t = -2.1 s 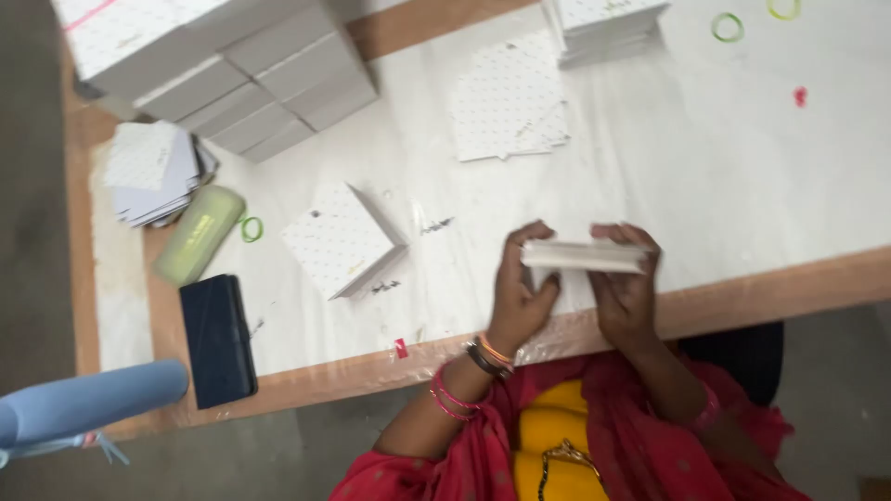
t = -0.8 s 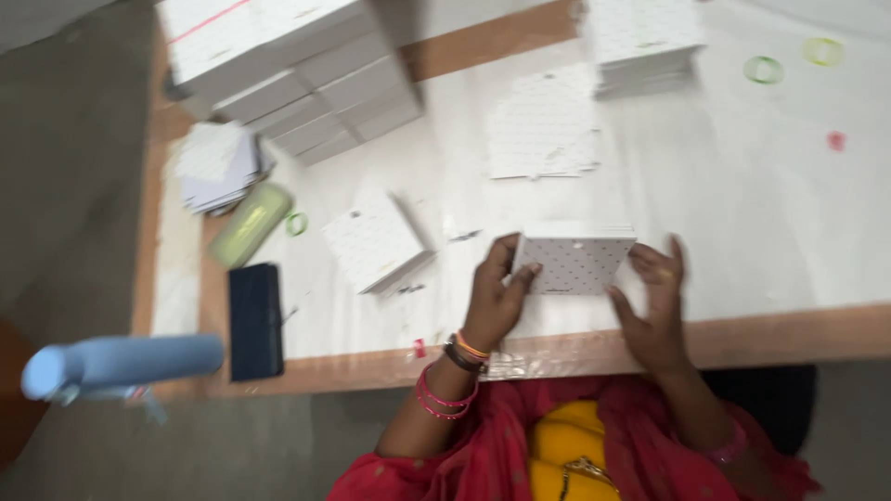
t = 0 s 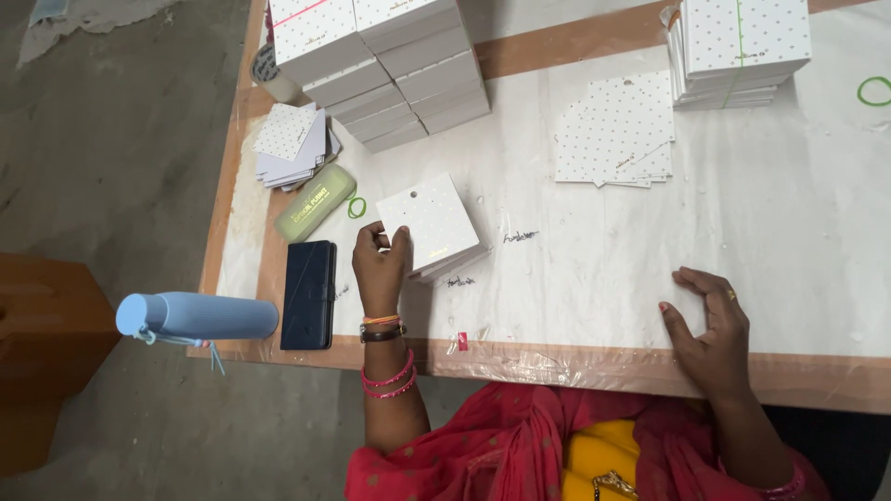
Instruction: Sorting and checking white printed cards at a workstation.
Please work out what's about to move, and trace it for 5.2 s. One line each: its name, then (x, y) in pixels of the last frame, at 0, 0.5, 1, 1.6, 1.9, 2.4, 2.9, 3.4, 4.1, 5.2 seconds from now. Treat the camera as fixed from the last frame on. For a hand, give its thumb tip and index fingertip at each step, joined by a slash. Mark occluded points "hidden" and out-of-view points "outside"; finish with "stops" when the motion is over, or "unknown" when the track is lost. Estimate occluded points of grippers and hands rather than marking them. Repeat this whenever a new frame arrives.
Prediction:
thick bundle of white dotted cards: (738, 45) (738, 45) (738, 45) (738, 17) (726, 22) (727, 93) (764, 204) (700, 312) (709, 315) (698, 305)
loose fanned pile of dotted cards: (615, 131) (615, 131) (615, 131) (615, 131) (615, 131) (615, 131) (622, 125) (632, 136) (646, 160) (886, 195)
green rubber band: (739, 38) (739, 38) (739, 38) (749, 18) (740, 28) (746, 90) (778, 214) (690, 308) (692, 311) (687, 303)
left hand: (404, 228)/(392, 225) (485, 228)/(473, 197) (691, 278)/(706, 261) (694, 256)/(706, 247) (688, 255)/(701, 244) (665, 220)/(639, 151) (613, 153)/(561, 94) (612, 148)/(568, 109) (621, 176)/(604, 109) (781, 125)/(755, 83)
right hand: (663, 303)/(682, 273) (677, 294)/(691, 269) (812, 53)/(866, 56) (761, 47)/outside (757, 71)/outside (755, 167)/(829, 48) (757, 287)/(858, 193) (664, 350)/(735, 269) (667, 356)/(733, 270) (661, 347)/(723, 261)

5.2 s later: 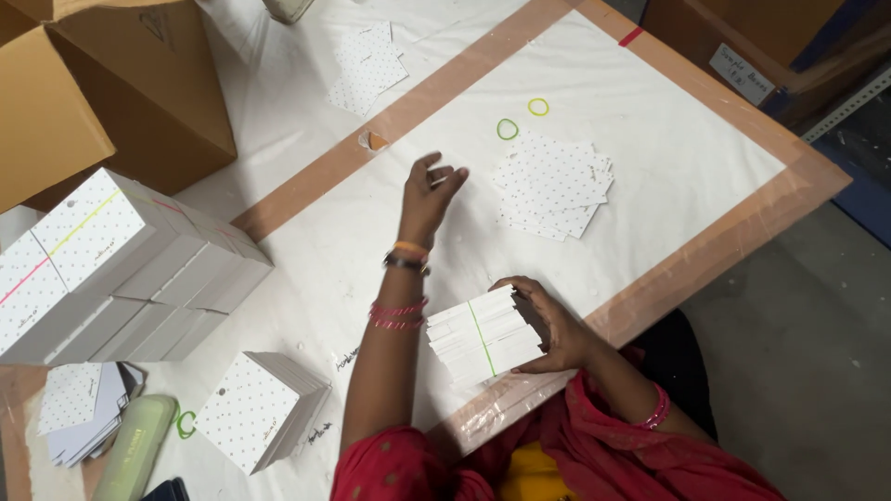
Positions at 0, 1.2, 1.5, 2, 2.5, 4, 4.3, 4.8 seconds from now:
thick bundle of white dotted cards: (482, 338) (511, 302) (504, 291) (498, 282) (510, 279) (387, 271) (386, 263) (423, 274)
green rubber band: (482, 338) (498, 327) (490, 325) (437, 299) (395, 278) (298, 295) stops
left hand: (468, 174)/(440, 156) (492, 314)/(491, 307) (470, 320)/(467, 311) (397, 343)/(395, 343) (387, 284)/(385, 275) (357, 284)/(351, 283) (380, 283)/(343, 274) (406, 300)/(370, 263)
right hand: (513, 371)/(501, 281) (525, 334)/(501, 245) (525, 334)/(498, 244) (524, 321)/(514, 238) (537, 320)/(523, 236) (402, 259)/(399, 249) (406, 262)/(401, 243) (501, 248)/(489, 230)

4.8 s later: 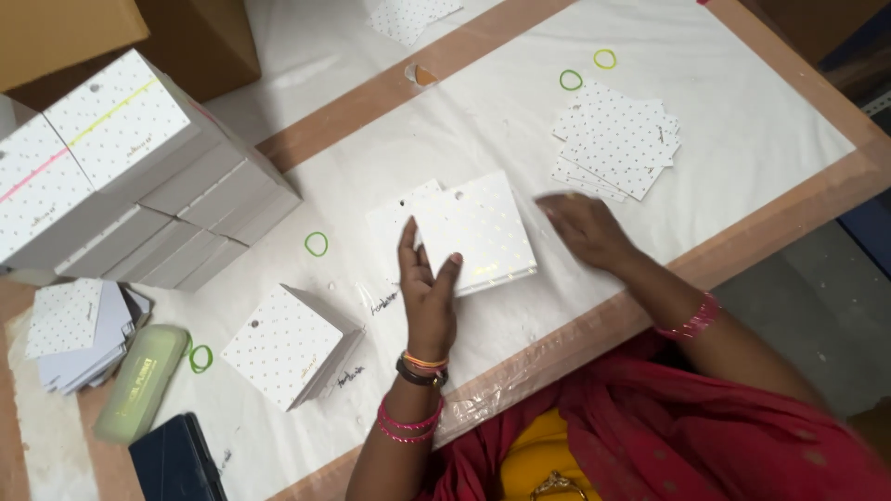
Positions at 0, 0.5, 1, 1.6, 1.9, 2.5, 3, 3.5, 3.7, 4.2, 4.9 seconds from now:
thick bundle of white dotted cards: (475, 234) (546, 265) (543, 259) (534, 263) (523, 266) (521, 266) (529, 269) (516, 263) (517, 260) (516, 256) (510, 263)
loose fanned pile of dotted cards: (615, 141) (616, 94) (608, 82) stops
white dotted card: hidden hidden hidden hidden (519, 255) (522, 257) (640, 217) (610, 212) stops
left hand: (457, 259)/(415, 216) (529, 282)/(495, 233) (514, 272)/(503, 247) (517, 277)/(503, 248) (522, 284)/(498, 244) (526, 286)/(493, 239) (502, 289)/(499, 248) (500, 285)/(481, 238) (487, 272)/(494, 242) (473, 275)/(486, 238) (511, 278)/(483, 243)
right hand: (548, 217)/(533, 197) (578, 185)/(574, 145) (561, 292)/(584, 225) (517, 317)/(569, 214) (534, 313)/(570, 216) (534, 313)/(567, 224) (732, 231)/(628, 197) (577, 268)/(612, 215) (511, 329)/(553, 232) (508, 318)/(559, 232) (565, 295)/(568, 224)

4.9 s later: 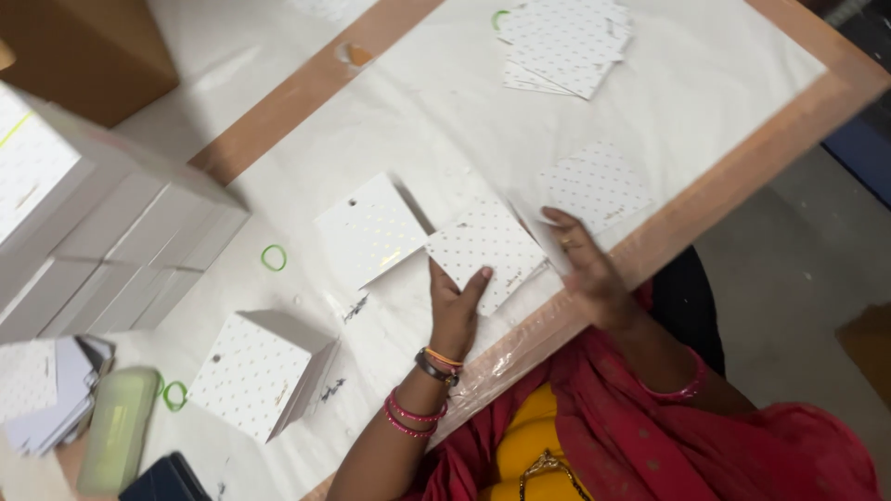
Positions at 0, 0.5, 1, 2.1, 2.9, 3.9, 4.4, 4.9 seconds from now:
white dotted card: (540, 234) (625, 165) (602, 186) hidden hidden hidden hidden hidden
white dotted card: hidden hidden hidden (606, 184) (582, 198) (582, 198) hidden hidden
white dotted card: hidden hidden hidden hidden hidden (632, 168) (619, 194) (619, 194)
left hand: (489, 271)/(455, 235) (476, 276)/(459, 240) (449, 268)/(457, 227) (489, 282)/(456, 227) (444, 265)/(460, 224) (488, 275)/(455, 226) (474, 261)/(461, 223) (456, 266)/(459, 222)
right hand: (547, 286)/(542, 206) (601, 229)/(632, 164) (491, 322)/(524, 215) (577, 241)/(629, 184) (491, 305)/(531, 205) (613, 209)/(642, 168) (489, 311)/(528, 209) (497, 301)/(535, 202)

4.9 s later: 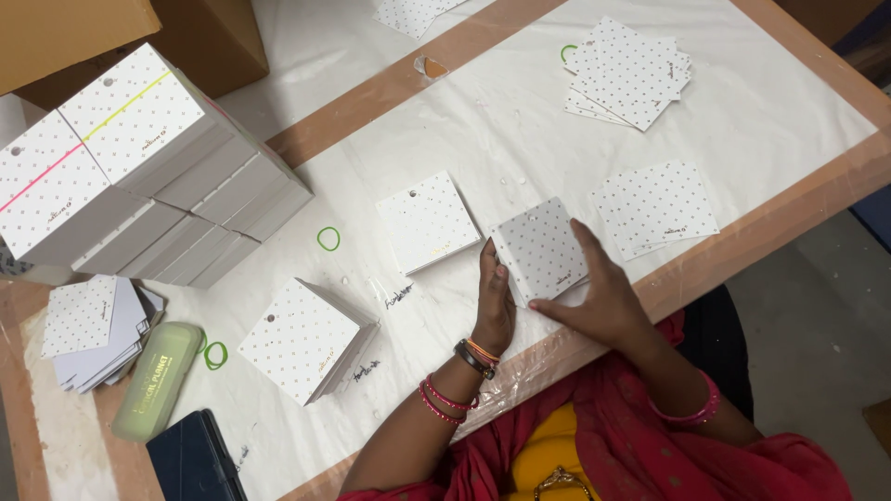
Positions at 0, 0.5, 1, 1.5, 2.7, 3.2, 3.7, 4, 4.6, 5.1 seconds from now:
white dotted card: hidden (633, 215) (674, 203) (659, 201) hidden hidden hidden hidden hidden hidden
white dotted card: hidden hidden hidden hidden hidden hidden hidden (570, 250) (662, 205) (672, 185)
left hand: (499, 269)/(503, 231) (527, 274)/(496, 235) (530, 276)/(500, 238) (497, 265)/(514, 230) (517, 275)/(505, 241) (496, 269)/(517, 228) (508, 268)/(518, 230) (554, 288)/(514, 231) (530, 279)/(513, 238) (537, 278)/(515, 235)
right hand: (533, 309)/(580, 220) (701, 234)/(625, 200) (637, 248)/(687, 207) (530, 315)/(582, 221) (638, 240)/(705, 187) (533, 317)/(580, 227) (544, 306)/(589, 227) (555, 307)/(593, 228) (729, 226)/(638, 195) (638, 230)/(706, 191)

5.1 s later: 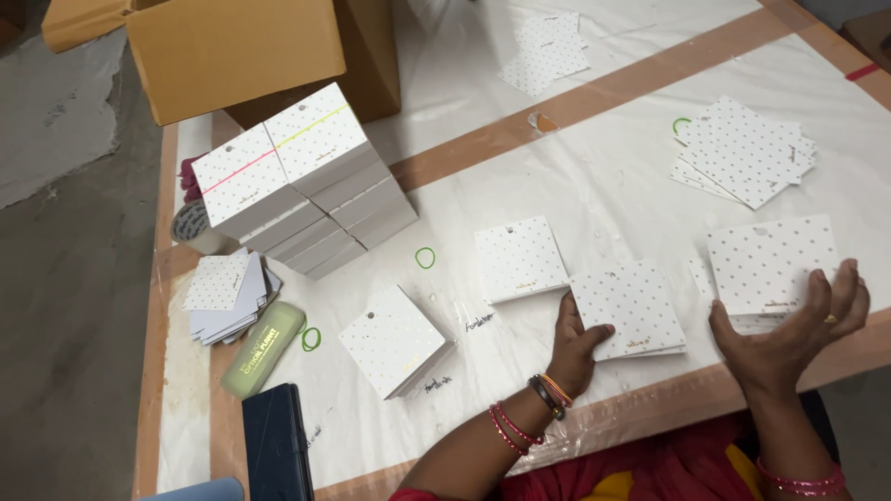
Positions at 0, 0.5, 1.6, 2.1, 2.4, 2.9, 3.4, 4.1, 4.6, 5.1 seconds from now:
thick bundle of white dotted cards: (626, 309) (635, 316) (654, 316) (636, 317) (638, 316) (629, 314) (618, 311) (617, 311) (615, 304) (615, 297)
white dotted card: (773, 264) (768, 280) (741, 286) stops
left hand: (609, 330)/(593, 285) (618, 335)/(599, 288) (638, 333)/(615, 288) (618, 333)/(600, 291) (620, 331)/(601, 289) (613, 337)/(598, 296) (612, 331)/(597, 295) (600, 323)/(596, 287) (599, 333)/(596, 282) (610, 329)/(589, 271)
right hand: (726, 304)/(812, 278) (717, 306)/(793, 287) (674, 334)/(685, 322) unknown

